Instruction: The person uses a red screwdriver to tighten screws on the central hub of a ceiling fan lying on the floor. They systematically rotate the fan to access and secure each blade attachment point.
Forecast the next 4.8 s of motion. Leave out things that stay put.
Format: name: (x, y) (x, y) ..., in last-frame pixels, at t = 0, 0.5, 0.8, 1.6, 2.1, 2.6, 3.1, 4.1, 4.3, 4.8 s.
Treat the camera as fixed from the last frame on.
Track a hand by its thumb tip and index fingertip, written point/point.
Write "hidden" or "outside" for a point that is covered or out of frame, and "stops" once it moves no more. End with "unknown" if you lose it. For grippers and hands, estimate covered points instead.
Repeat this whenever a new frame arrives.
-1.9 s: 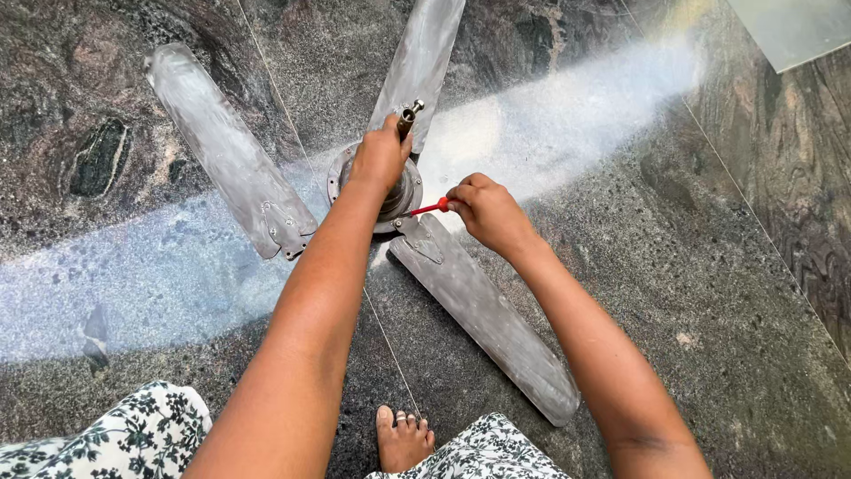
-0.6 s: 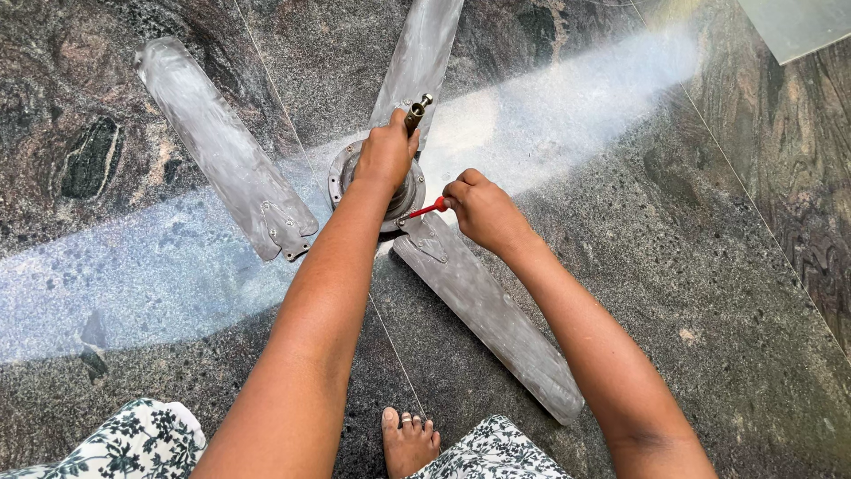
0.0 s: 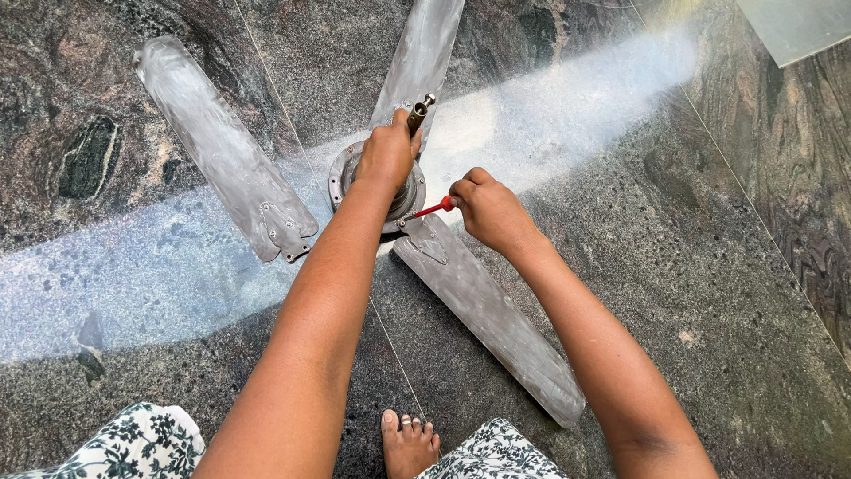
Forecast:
red screwdriver: (444, 204) (443, 209) (424, 220) (427, 220) (404, 218) (428, 226) (417, 222) (457, 224) stops
left hand: (418, 132)/(404, 125) (419, 131)/(404, 124) (407, 179)/(398, 162) (407, 170)/(399, 165) (405, 172)/(401, 167) (406, 176)/(400, 169) (407, 174)/(401, 167) (407, 163)/(399, 161) stops
right hand: (452, 198)/(453, 199) (449, 210)/(465, 207) (441, 214)/(449, 209) (433, 222)/(458, 227) (425, 224)/(432, 213) (438, 231)/(463, 232) (426, 228)/(447, 231) (462, 235)/(473, 224) stops

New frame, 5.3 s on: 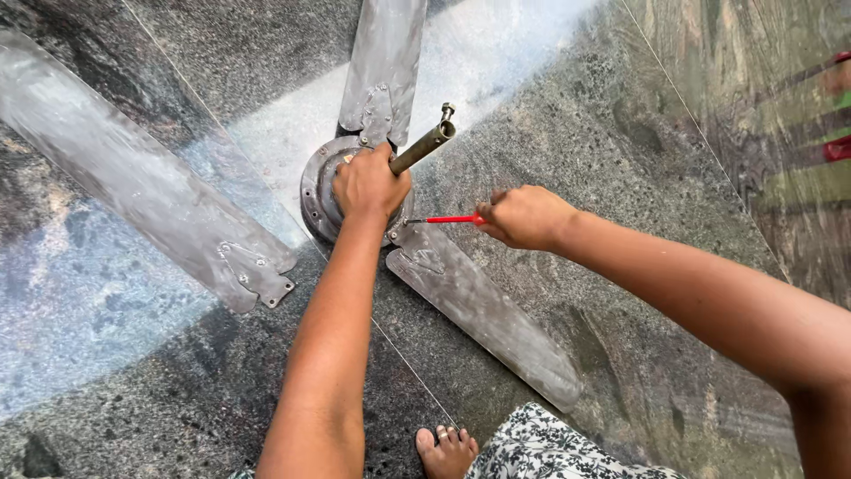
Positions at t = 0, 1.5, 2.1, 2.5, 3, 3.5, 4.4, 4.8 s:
red screwdriver: (468, 220) (461, 204) (410, 225) (424, 226) (476, 224) (447, 206) (422, 221) (463, 220)
left hand: (398, 168)/(388, 165) (398, 171)/(384, 167) (396, 172)/(383, 170) (392, 172)/(379, 169) (396, 174)/(381, 165) (393, 168)/(383, 164) (391, 165)/(366, 157) (409, 195)/(373, 155)
right hand: (479, 228)/(489, 217) (471, 202)/(476, 212) (446, 225)/(455, 226) (448, 231)/(454, 230) (486, 209)/(495, 239) (461, 209)/(478, 201) (448, 233)/(459, 227) (468, 217)/(482, 232)

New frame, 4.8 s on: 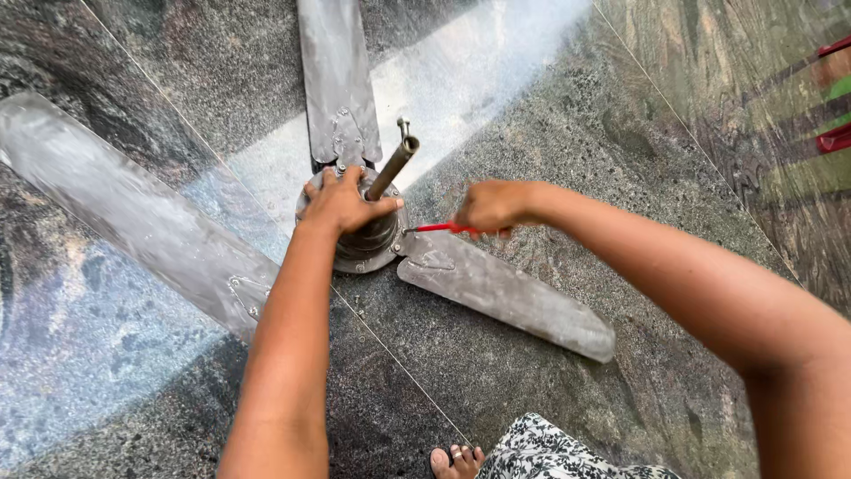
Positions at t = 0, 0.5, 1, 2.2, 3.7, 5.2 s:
red screwdriver: (449, 226) (461, 196) (435, 198) (433, 209) (418, 208) (437, 213)
right hand: (453, 223)/(469, 237) (463, 196)/(482, 203) (449, 195)/(467, 185) (453, 203)/(471, 201) (443, 203)/(451, 195) (447, 212)/(471, 214)

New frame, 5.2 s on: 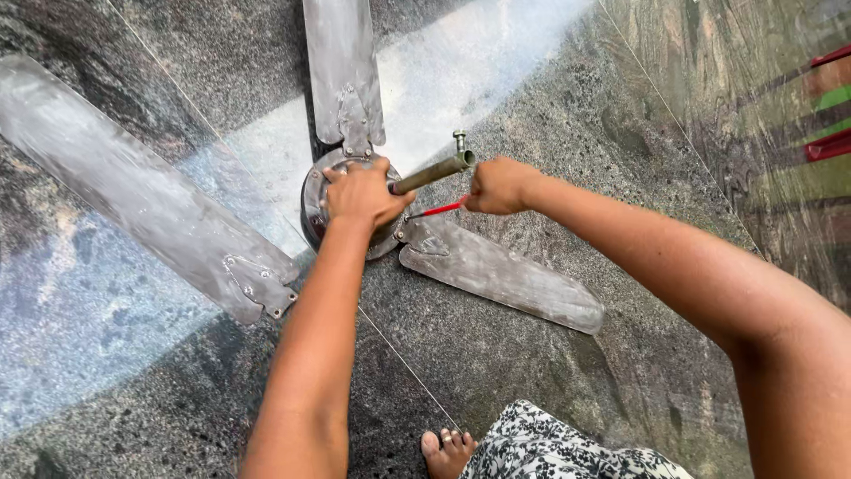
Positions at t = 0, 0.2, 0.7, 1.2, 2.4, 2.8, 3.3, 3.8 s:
red screwdriver: (452, 206) (451, 205) (444, 213) (476, 192) (467, 202) (438, 208) (441, 213) (456, 204)
left hand: (412, 196)/(377, 171) (412, 193)/(377, 167) (406, 192)/(376, 173) (402, 181)/(377, 160) (405, 187)/(375, 166) (407, 189)/(375, 166) (408, 187)/(375, 167) (417, 186)/(375, 168)
right hand: (463, 206)/(487, 210) (465, 208)/(483, 204) (468, 218)/(479, 204) (484, 178)/(484, 199) (491, 204)/(482, 199) (468, 211)/(478, 192) (473, 218)/(470, 206) (476, 200)/(480, 207)

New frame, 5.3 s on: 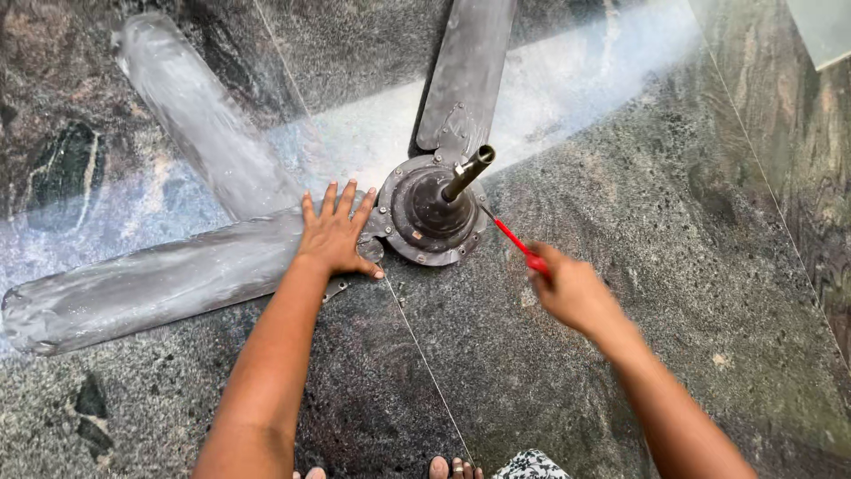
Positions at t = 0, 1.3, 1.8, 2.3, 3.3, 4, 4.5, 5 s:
red screwdriver: (523, 247) (412, 220) (400, 202) (396, 202) (393, 201) (411, 188) (403, 197) hidden
right hand: (521, 265)/(521, 239) (429, 230)/(437, 229) (434, 204)/(446, 196) (410, 193)/(431, 185) (429, 194)/(446, 183) (410, 182)/(423, 186) (419, 192)/(429, 177) (407, 209)/(420, 198)

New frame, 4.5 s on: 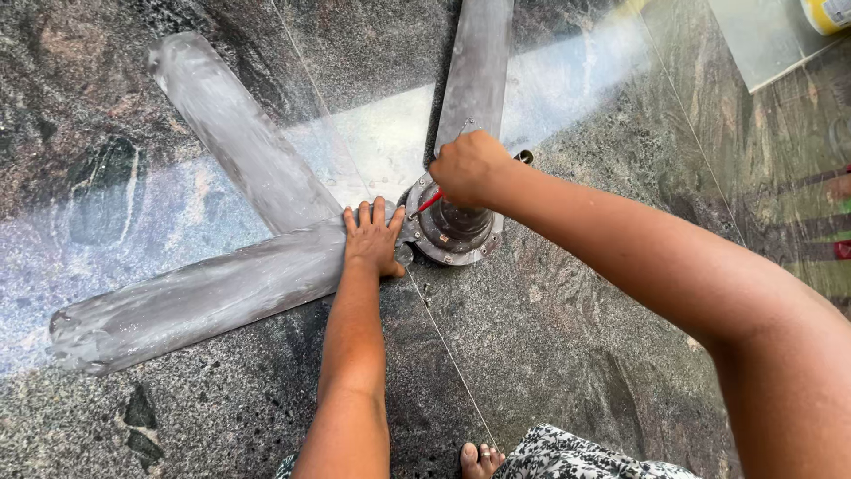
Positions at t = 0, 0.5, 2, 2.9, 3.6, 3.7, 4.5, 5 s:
red screwdriver: (431, 201) hidden hidden (439, 225) (449, 227) (448, 227) (452, 245) (555, 286)
grey ceiling fan with two blades and downrod: (452, 217) (450, 220) (456, 216) (454, 214) (456, 216) (456, 216) (480, 197) (541, 249)
left hand: (401, 276)/(401, 205) (399, 277)/(400, 207) (400, 277)/(402, 206) (402, 275)/(403, 202) (401, 273)/(404, 202) (402, 272)/(404, 202) (405, 175)/(415, 175) (351, 102)/(349, 83)
right hand: (447, 196)/(455, 182) (438, 212)/(450, 201) (453, 235)/(463, 234) (457, 213)/(465, 226) (479, 226)/(476, 215) (477, 225)/(480, 213) (467, 259)/(454, 259) (553, 297)/(545, 282)

